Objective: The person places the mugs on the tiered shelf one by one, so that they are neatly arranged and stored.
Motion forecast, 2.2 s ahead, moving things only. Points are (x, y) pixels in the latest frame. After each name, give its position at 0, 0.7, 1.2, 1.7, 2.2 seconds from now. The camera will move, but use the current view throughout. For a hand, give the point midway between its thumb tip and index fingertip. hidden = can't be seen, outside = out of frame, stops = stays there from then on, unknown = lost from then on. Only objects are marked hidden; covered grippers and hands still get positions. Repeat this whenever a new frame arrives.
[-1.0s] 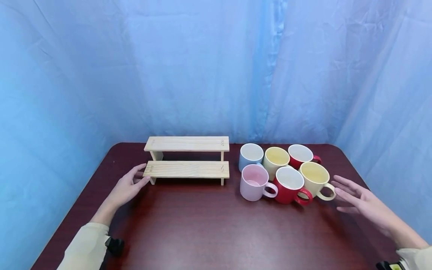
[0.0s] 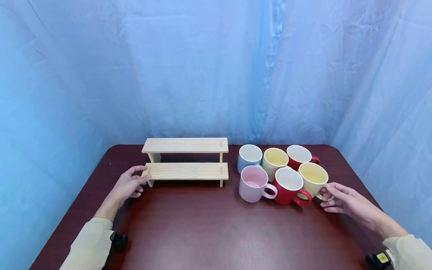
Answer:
pale yellow mug: (311, 180) (312, 180) (318, 179) (321, 160) (283, 138)
right hand: (326, 190) (326, 191) (336, 190) (342, 170) (307, 149)

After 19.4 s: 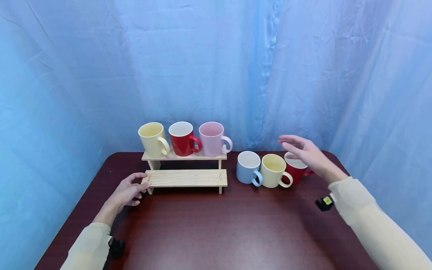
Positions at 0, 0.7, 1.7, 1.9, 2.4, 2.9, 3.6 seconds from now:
red mug with white interior: (296, 168) (296, 168) (295, 168) (295, 169) (302, 163) (302, 148) (227, 155)
right hand: (283, 141) (314, 165) (313, 175) (313, 175) (323, 172) (329, 160) (257, 164)

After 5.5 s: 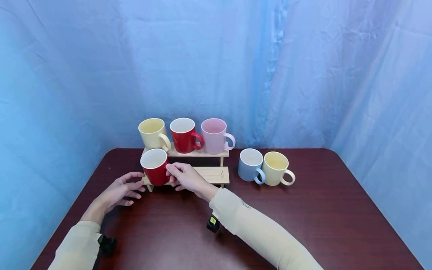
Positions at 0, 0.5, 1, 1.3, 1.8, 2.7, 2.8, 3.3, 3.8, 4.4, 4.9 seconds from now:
pale yellow mug: (275, 168) (275, 168) (275, 168) (275, 168) (275, 168) (276, 168) (276, 169) (277, 168) (283, 161) (243, 162) (205, 164)
right hand: (170, 171) (171, 170) (208, 155) (259, 151) (296, 168) (288, 174) (288, 175) (289, 175) (296, 172) (261, 170) (221, 169)

